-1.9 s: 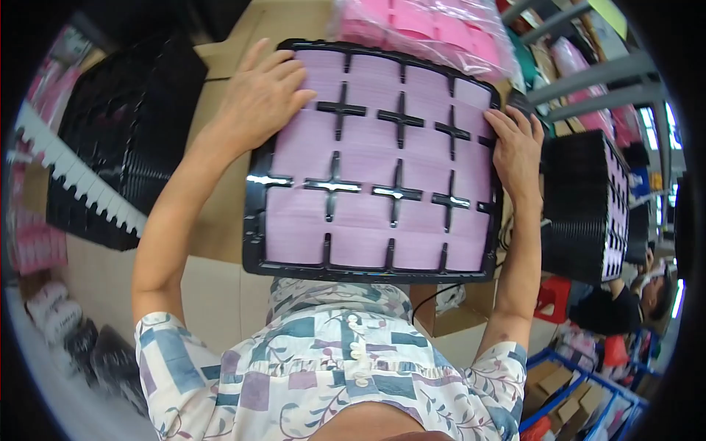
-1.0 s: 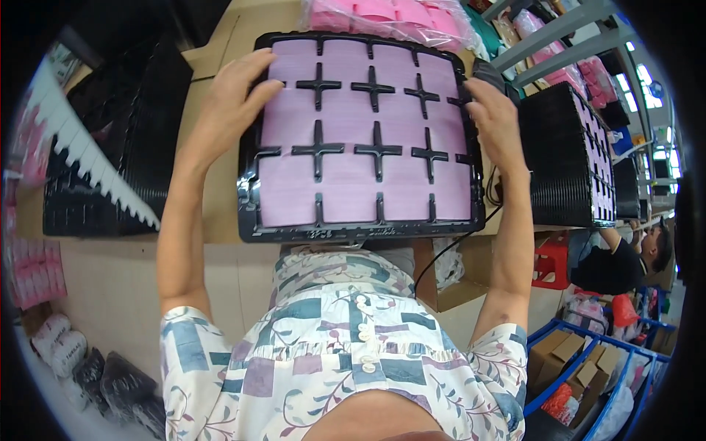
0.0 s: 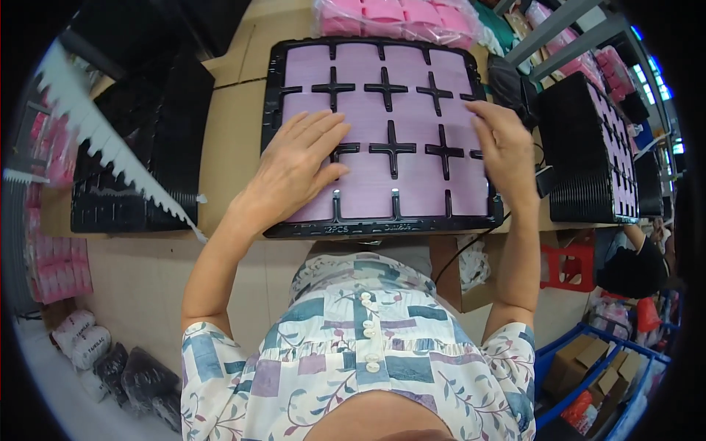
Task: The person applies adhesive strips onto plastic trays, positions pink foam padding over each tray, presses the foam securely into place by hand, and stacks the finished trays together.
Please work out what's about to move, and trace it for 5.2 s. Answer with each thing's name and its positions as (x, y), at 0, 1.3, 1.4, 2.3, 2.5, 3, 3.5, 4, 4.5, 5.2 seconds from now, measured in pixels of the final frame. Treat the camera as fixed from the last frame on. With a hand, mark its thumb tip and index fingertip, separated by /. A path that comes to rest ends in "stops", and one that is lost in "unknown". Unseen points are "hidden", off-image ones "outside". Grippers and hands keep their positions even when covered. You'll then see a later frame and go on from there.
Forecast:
black plastic tray with pink foam padding: (382, 127) (364, 117) (363, 115) (372, 114) (378, 117) (385, 122) (551, 134) (608, 160) (624, 147) (619, 142)
left hand: (336, 171)/(343, 125) (344, 185)/(350, 148) (347, 189)/(352, 148) (335, 168)/(326, 114) (365, 182)/(368, 126) (268, 159)/(251, 132) (440, 96)/(403, 37) (586, 162)/(575, 113) (603, 169)/(603, 130) (596, 176)/(609, 142)
right hand: (475, 120)/(474, 108) (399, 158)/(383, 136) (401, 169)/(386, 141) (456, 90)/(447, 73) (504, 125)/(501, 117) (490, 174)/(503, 163) (607, 230)/(612, 223) (638, 210)/(634, 214) (603, 191)/(614, 172) (605, 185)/(612, 175)

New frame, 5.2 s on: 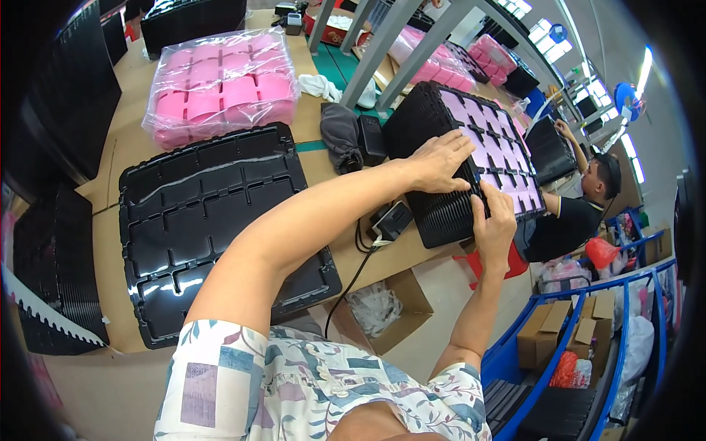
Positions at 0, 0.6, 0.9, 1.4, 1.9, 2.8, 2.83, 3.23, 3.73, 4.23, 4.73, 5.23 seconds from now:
long white strip of adhesive tabs: (46, 314) (46, 314) (46, 314) (46, 314) (46, 314) (87, 315) (88, 315) (110, 308) (109, 303) (101, 311) (92, 319) (95, 306)
small white adhesive tab: hidden hidden hidden hidden hidden hidden hidden hidden hidden (163, 320) (171, 298) (178, 292)
left hand: (464, 191)/(474, 149) (141, 288)/(129, 253) (128, 289)/(117, 268) (138, 286)/(126, 264) (141, 297)/(128, 281) (100, 299)/(98, 294) (100, 299)/(99, 293) (156, 328)/(146, 302) (144, 318)/(142, 303) (153, 316)/(157, 309) (139, 329)/(139, 320) (143, 320)/(142, 313)
right hand: (478, 197)/(485, 182) (486, 204)/(491, 189) (488, 198)/(494, 183) (484, 197)/(489, 179) (261, 285)/(248, 271) (172, 346)/(158, 332) (172, 347)/(158, 332) (158, 321)/(148, 303) (160, 306)/(157, 299) (165, 318)/(168, 315) (172, 300)/(175, 298) (179, 287)/(181, 283)

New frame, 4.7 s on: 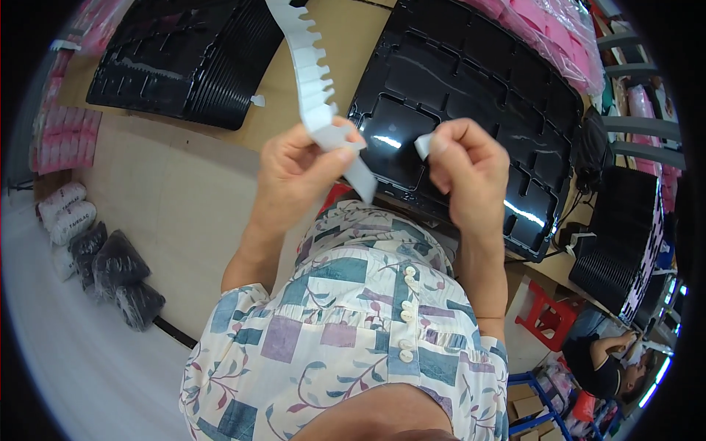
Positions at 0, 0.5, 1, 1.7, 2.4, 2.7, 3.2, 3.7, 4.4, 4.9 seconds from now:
long white strip of adhesive tabs: (311, 88) (338, 76) (366, 69) (506, 127) (404, 83) (403, 91) (395, 90) (394, 83) (397, 92) (341, 84)
small white adhesive tab: (424, 146) (405, 140) (523, 252) hidden hidden hidden hidden hidden hidden hidden
left hand: (345, 147)/(351, 136) (351, 139)/(354, 130) (361, 130)/(369, 118) (436, 180)/(452, 160) (374, 119)/(371, 106) (362, 115)/(361, 103) (370, 158)/(367, 140) (379, 168)/(380, 157) (376, 165)/(373, 158) (360, 116)/(369, 109)
right hand: (425, 149)/(427, 150) (413, 136)/(422, 135) (528, 249)/(536, 247) (463, 186)/(432, 164) (415, 127)/(426, 134) (402, 121)/(419, 128) (405, 115)/(413, 106) (405, 117)/(408, 101) (402, 118)/(399, 86) (424, 98)/(423, 97)

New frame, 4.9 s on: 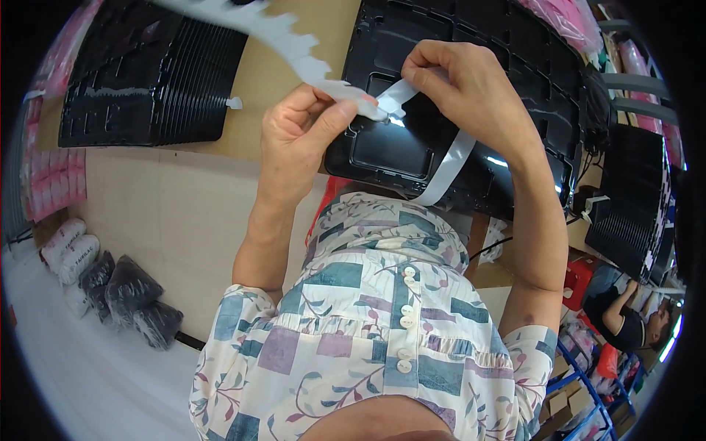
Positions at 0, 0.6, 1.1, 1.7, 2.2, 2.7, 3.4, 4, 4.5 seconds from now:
long white strip of adhesive tabs: (314, 73) (332, 57) (335, 52) (301, 39) (368, 25) (347, 19) (312, 24) (330, 23) (339, 26)
small white adhesive tab: hidden hidden hidden hidden (404, 100) (450, 12) outside stops
left hand: (344, 104)/(354, 94) (354, 91)/(357, 97) (399, 111)/(400, 105) (380, 89)/(386, 86) (420, 119)/(391, 58) (341, 110)/(312, 71) (334, 120)/(301, 87) (339, 125)/(310, 91) (344, 126)/(318, 94)
right hand: (415, 73)/(413, 71) (408, 114)/(403, 107) (418, 126)/(425, 128) (416, 123)/(427, 131) (419, 100)/(429, 99) (457, 6)/(460, 19) outside outside outside

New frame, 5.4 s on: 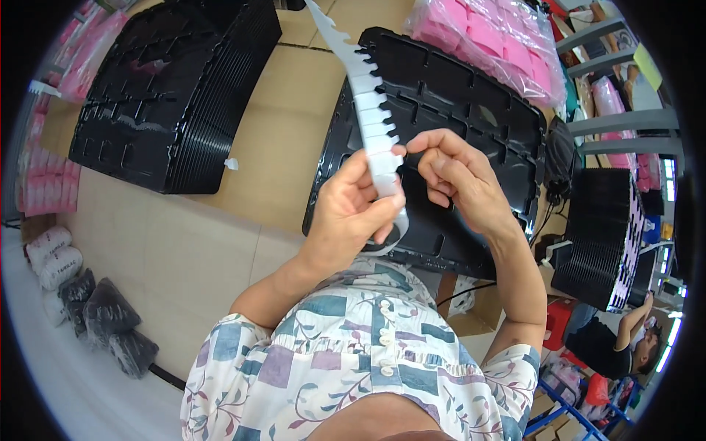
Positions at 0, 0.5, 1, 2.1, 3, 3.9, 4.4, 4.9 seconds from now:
long white strip of adhesive tabs: (370, 108) (368, 122) (353, 128) (361, 119) (368, 121) (370, 115) (372, 115) (393, 114)
small white adhesive tab: hidden (414, 208) (420, 210) (520, 127) (520, 126) (519, 125) (519, 124) (554, 202)
left hand: (399, 198)/(396, 152) (409, 190)/(413, 183) (417, 179)/(416, 183) (404, 214)/(404, 202) (408, 217)/(409, 204) (407, 211)/(408, 204) (407, 211)/(407, 203) (421, 209)/(424, 200)
right hand: (433, 164)/(421, 154) (420, 208)/(420, 208) (433, 226)/(438, 226) (525, 123)/(529, 121) (524, 118)/(530, 117) (519, 120)/(524, 119) (531, 121)/(531, 123) (558, 195)/(553, 195)

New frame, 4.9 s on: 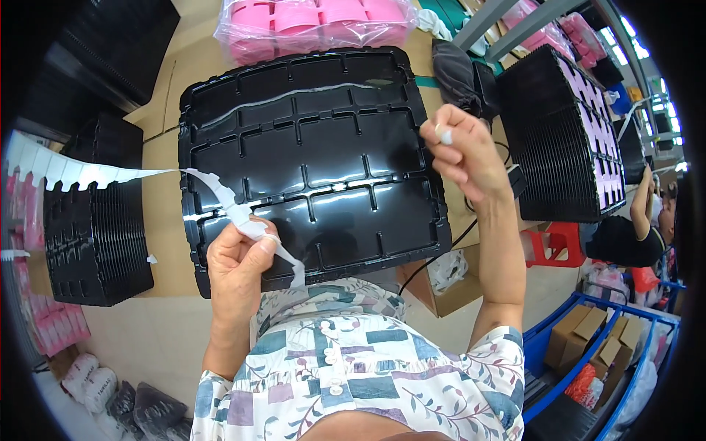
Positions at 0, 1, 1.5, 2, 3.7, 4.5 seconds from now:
long white strip of adhesive tabs: (193, 174) (259, 171) (252, 192) (247, 223) (93, 304) (35, 244)
small white adhesive tab: hidden (333, 234) (379, 217) (414, 204) hidden hidden
pink foam sheet: (318, 17) (318, 17) hidden hidden hidden outside
left hand: (271, 237)/(269, 226) (332, 238)/(331, 219) (324, 221)/(331, 219) (337, 260)/(342, 249) (123, 310)/(106, 302) (293, 25)/(290, 21)
right hand: (445, 124)/(438, 127) (345, 229)/(347, 225) (364, 257)/(365, 256) (419, 197)/(425, 192) (485, 254)/(486, 255) (531, 218)/(528, 204)

